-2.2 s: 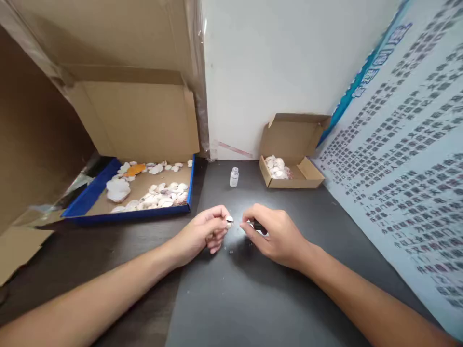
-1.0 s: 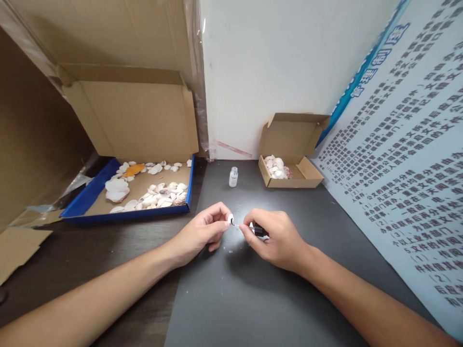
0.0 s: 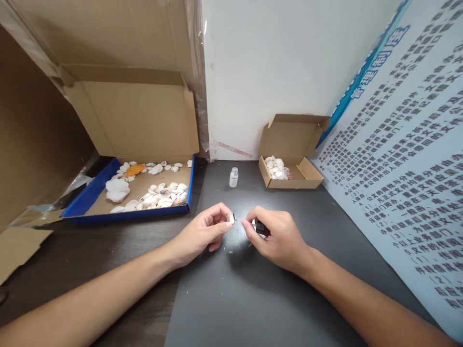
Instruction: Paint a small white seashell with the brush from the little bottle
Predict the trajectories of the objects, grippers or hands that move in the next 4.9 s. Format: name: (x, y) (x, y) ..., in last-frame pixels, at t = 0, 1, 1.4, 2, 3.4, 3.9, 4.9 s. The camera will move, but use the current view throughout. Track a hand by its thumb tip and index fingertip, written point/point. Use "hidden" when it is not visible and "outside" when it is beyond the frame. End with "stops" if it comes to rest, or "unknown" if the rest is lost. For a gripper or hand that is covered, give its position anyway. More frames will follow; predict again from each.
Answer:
black bottle-cap brush: (253, 225) (253, 227) (254, 218) (253, 215) (250, 218) (251, 220) (253, 222)
right hand: (244, 223)/(249, 231) (246, 224)/(250, 234) (246, 216)/(249, 223) (246, 215)/(247, 219) (247, 218)/(245, 223) (249, 224)/(246, 228) (256, 226)/(252, 228)

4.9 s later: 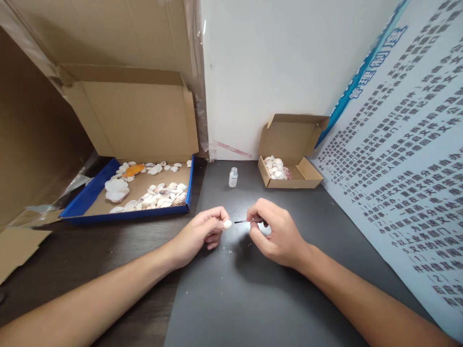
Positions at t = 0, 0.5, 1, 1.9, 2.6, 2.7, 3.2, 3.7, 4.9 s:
right hand: (255, 225)/(251, 228) (255, 224)/(250, 227) (252, 227)/(246, 230) (250, 228)/(246, 233) (251, 224)/(243, 225) (250, 228)/(241, 230) (250, 224)/(242, 224) (247, 230)/(240, 232) (258, 225)/(261, 230)

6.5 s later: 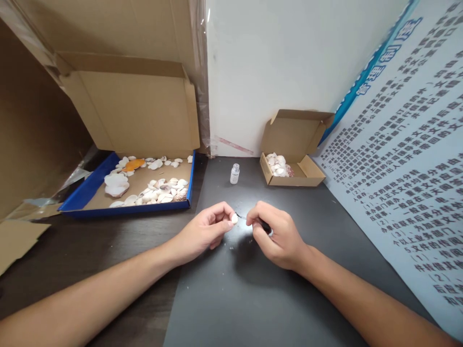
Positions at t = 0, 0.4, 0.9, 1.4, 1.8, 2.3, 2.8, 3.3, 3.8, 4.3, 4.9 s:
right hand: (257, 225)/(251, 231) (257, 228)/(251, 236) (259, 220)/(252, 228) (257, 226)/(251, 233) (255, 222)/(247, 227) (251, 228)/(246, 234) (250, 226)/(245, 229) (252, 226)/(249, 229) (251, 227)/(246, 232) (254, 228)/(248, 234) (252, 232)/(247, 240)

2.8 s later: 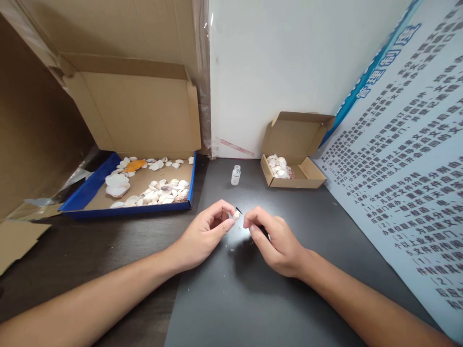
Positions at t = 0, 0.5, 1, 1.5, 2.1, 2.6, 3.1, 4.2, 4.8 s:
small white seashell: (237, 215) (236, 215) (236, 216) (237, 215) (233, 215) (231, 218) (229, 221) (231, 226) (234, 224)
black bottle-cap brush: (255, 225) (256, 224) (255, 226) (256, 226) (254, 230) (255, 234) (254, 234) (255, 242) (255, 234)
left hand: (237, 219)/(235, 222) (237, 218)/(235, 222) (236, 219)/(234, 223) (237, 218)/(235, 223) (236, 215)/(231, 222) (234, 218)/(228, 223) (229, 224)/(226, 225) (236, 225)/(227, 231) (234, 226)/(230, 232)
right hand: (251, 227)/(247, 231) (254, 228)/(251, 230) (252, 229)/(248, 234) (255, 229)/(250, 236) (254, 234)/(249, 242) (255, 238)/(250, 250) (254, 239)/(250, 250) (253, 245)/(250, 258) (255, 238)/(251, 249)

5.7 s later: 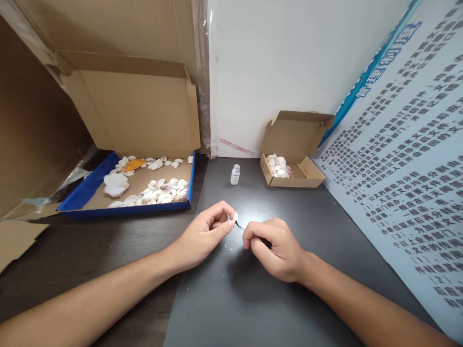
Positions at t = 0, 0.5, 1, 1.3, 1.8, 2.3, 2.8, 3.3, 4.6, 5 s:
black bottle-cap brush: (255, 237) (256, 232) (253, 235) (252, 235) (249, 232) (250, 228) (250, 227) (251, 226) (253, 220) (254, 215)
left hand: (237, 220)/(232, 224) (237, 221)/(232, 228) (237, 218)/(230, 227) (231, 220)/(226, 226) (230, 221)/(226, 223) (230, 217)/(225, 224) (230, 220)/(223, 225) (230, 221)/(225, 227) (235, 219)/(228, 224) (234, 219)/(227, 223)
right hand: (255, 241)/(251, 255) (255, 236)/(251, 248) (252, 239)/(244, 244) (251, 240)/(244, 246) (250, 238)/(239, 234) (250, 232)/(246, 229) (248, 231)/(248, 228) (249, 229)/(250, 230) (249, 223)/(249, 225) (251, 217)/(252, 221)

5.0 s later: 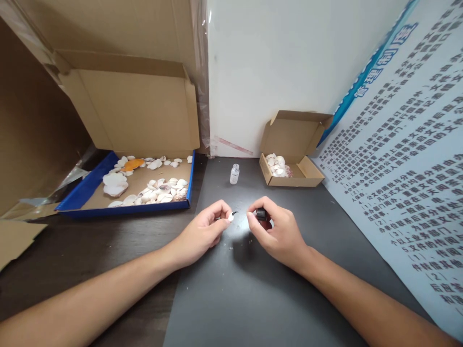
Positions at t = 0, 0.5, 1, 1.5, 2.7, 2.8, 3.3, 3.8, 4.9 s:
small white seashell: (231, 218) (229, 213) stops

